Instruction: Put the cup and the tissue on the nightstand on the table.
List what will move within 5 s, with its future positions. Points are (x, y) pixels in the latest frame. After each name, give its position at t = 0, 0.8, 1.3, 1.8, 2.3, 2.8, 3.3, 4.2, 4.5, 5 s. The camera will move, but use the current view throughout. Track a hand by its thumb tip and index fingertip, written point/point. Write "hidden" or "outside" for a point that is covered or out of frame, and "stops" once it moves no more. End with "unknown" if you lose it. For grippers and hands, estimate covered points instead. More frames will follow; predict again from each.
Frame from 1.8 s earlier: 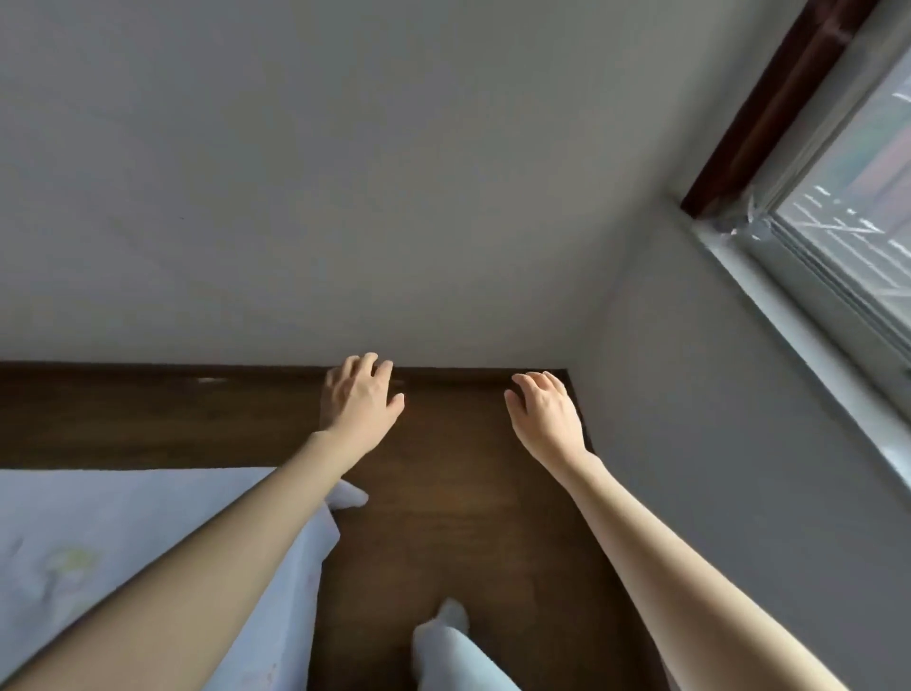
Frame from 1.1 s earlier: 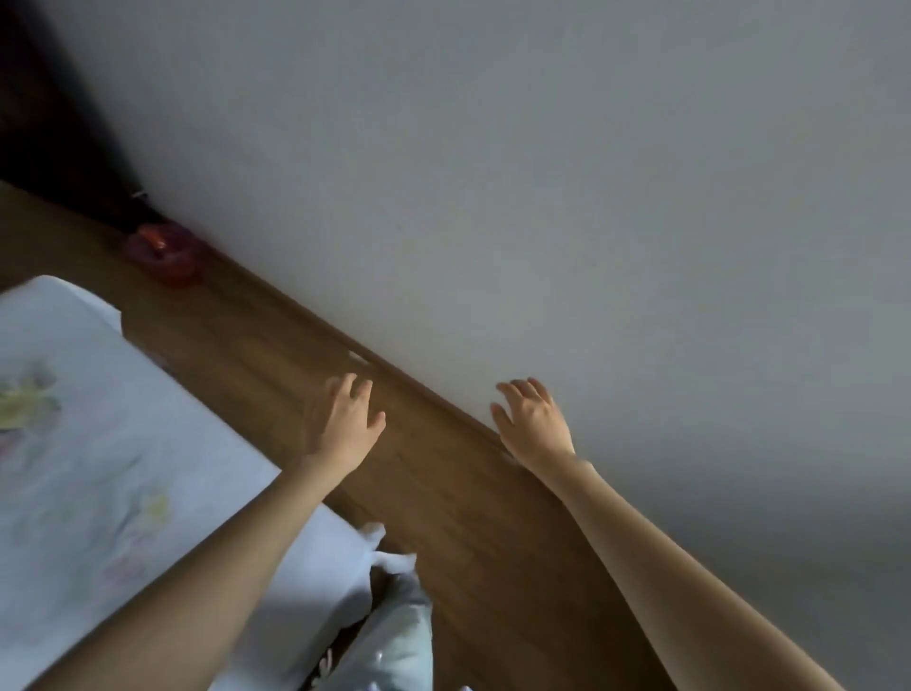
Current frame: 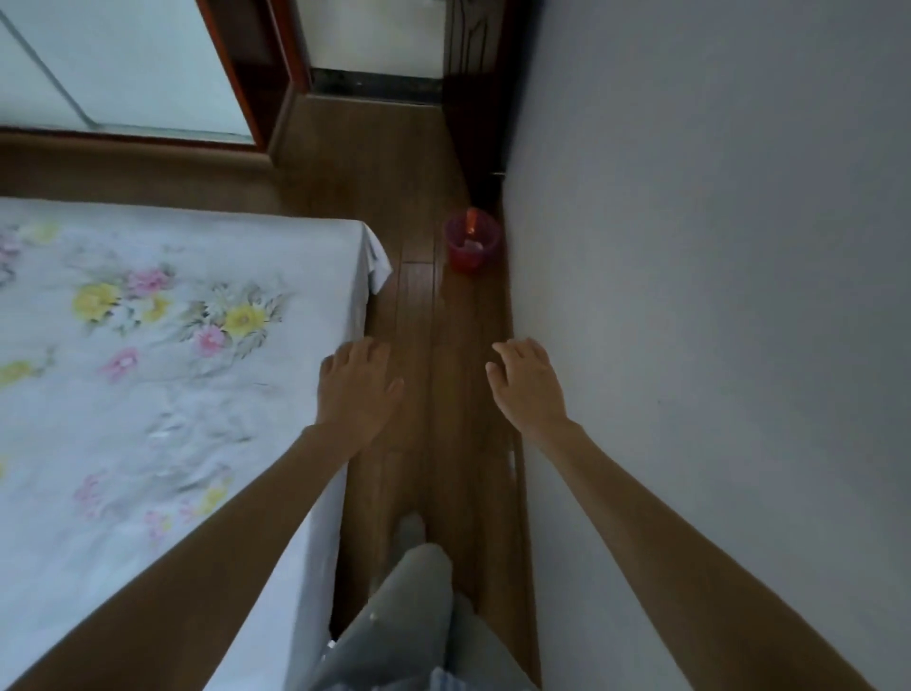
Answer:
left hand: (399, 375)/(383, 352) (354, 151)/(336, 137) (335, 64)/(316, 58) (237, 21)/(212, 17) outside outside outside outside outside outside
right hand: (493, 361)/(499, 344) (428, 138)/(431, 135) (388, 33)/(386, 33) outside outside outside outside outside outside outside

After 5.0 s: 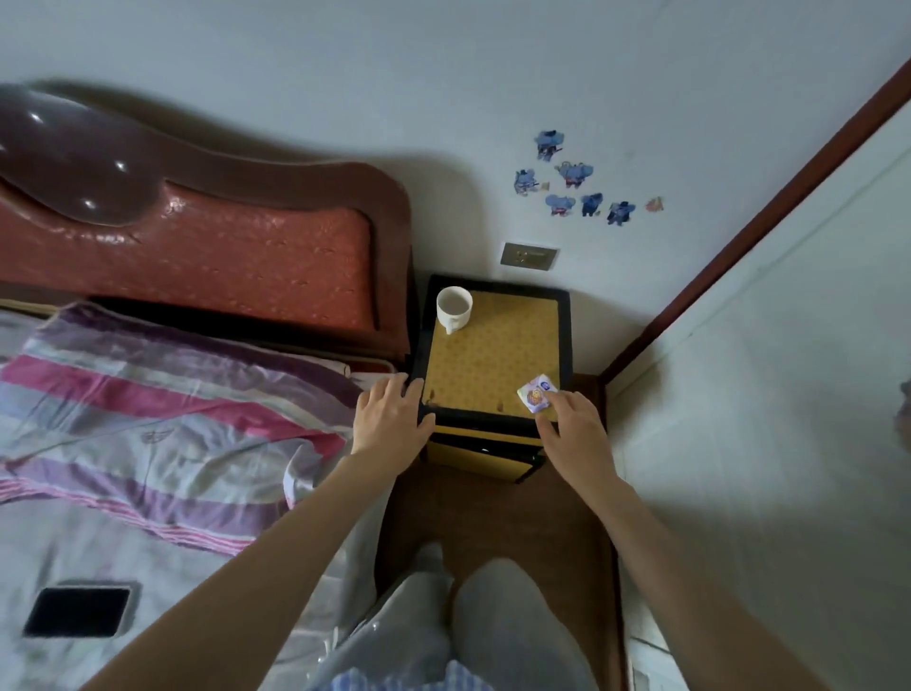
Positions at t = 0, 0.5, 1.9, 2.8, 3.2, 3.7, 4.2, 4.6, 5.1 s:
white ceramic cup: (454, 308) (454, 308) (454, 308) (432, 323) (336, 456) outside outside hidden hidden
small purple tissue pack: (537, 393) (537, 393) (527, 358) (485, 331) (395, 410) outside outside hidden hidden
left hand: (431, 412)/(419, 379) (441, 361)/(425, 340) (457, 336)/(430, 324) (428, 321)/(428, 331) (342, 460)/(340, 477) outside outside unknown
right hand: (542, 415)/(545, 397) (541, 356)/(541, 345) (531, 354)/(533, 351) (490, 330)/(487, 324) (407, 402)/(399, 398) outside outside unknown

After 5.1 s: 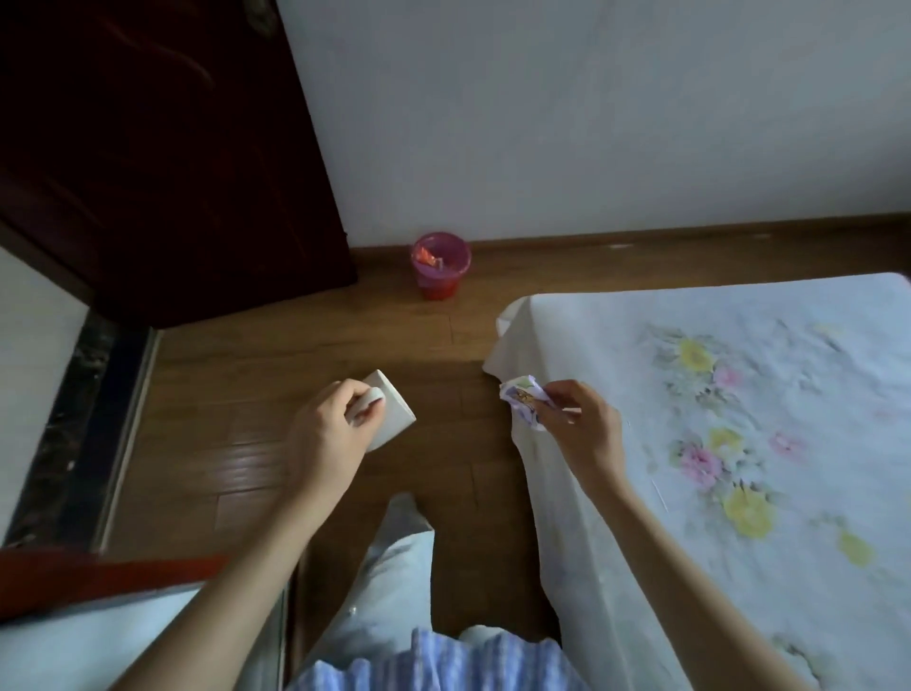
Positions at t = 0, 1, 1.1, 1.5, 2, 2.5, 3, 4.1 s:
white ceramic cup: (384, 410) (447, 79) (463, 64) (521, 16) (589, 16) (730, 13) (856, 20) outside
small purple tissue pack: (527, 400) (523, 126) (533, 115) (575, 73) (633, 64) (771, 62) (901, 51) outside
left hand: (373, 400)/(365, 404) (442, 97)/(435, 86) (459, 82)/(452, 71) (521, 31)/(515, 24) (588, 28)/(583, 20) (723, 29)/(724, 17) (852, 31)/(854, 23) outside
right hand: (533, 402)/(540, 395) (526, 127)/(532, 125) (536, 116)/(542, 112) (577, 75)/(584, 71) (635, 63)/(642, 63) (773, 61)/(782, 62) (904, 50)/outside outside

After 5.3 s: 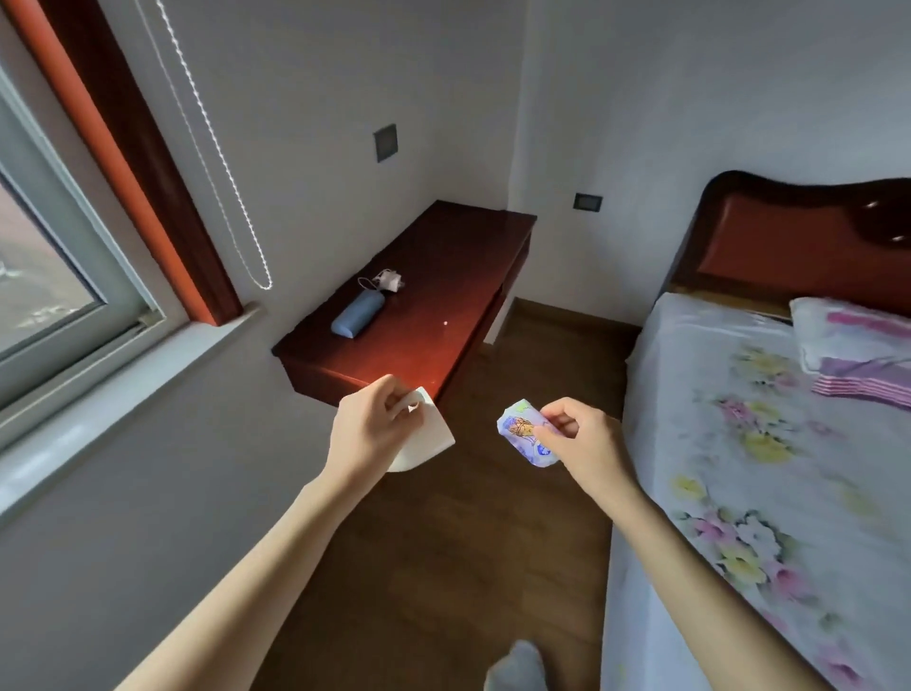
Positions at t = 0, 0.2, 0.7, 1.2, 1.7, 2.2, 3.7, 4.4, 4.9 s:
white ceramic cup: (421, 430) (458, 368) (458, 304) (428, 274) (429, 265) (436, 278) (456, 235) (437, 228) (437, 220)
small purple tissue pack: (528, 433) (550, 369) (518, 288) (462, 263) (441, 257) (416, 264) stops
left hand: (419, 409)/(413, 405) (455, 351)/(449, 351) (452, 293)/(448, 294) (422, 269)/(420, 268) (424, 263)/(422, 263) (428, 280)/(430, 278) (449, 232)/(450, 235) (431, 224)/(430, 230) (441, 223)/(442, 227)
right hand: (537, 429)/(541, 425) (554, 367)/(560, 361) (525, 286)/(525, 282) (465, 259)/(464, 258) (439, 253)/(438, 252) (415, 259)/(413, 262) (486, 250)/(475, 240) stops

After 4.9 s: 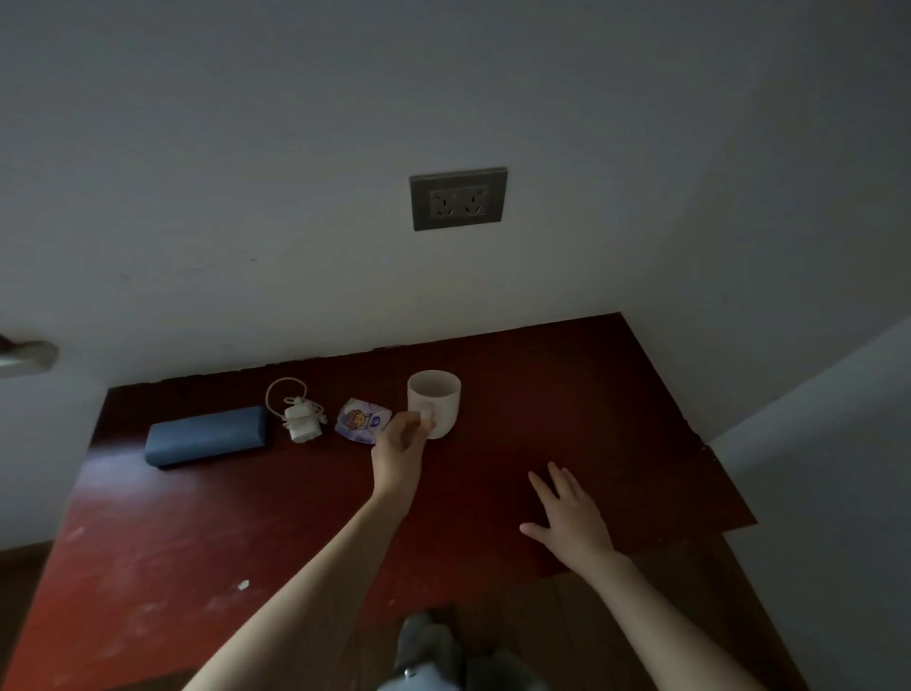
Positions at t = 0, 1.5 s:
white ceramic cup: (434, 402) (432, 380)

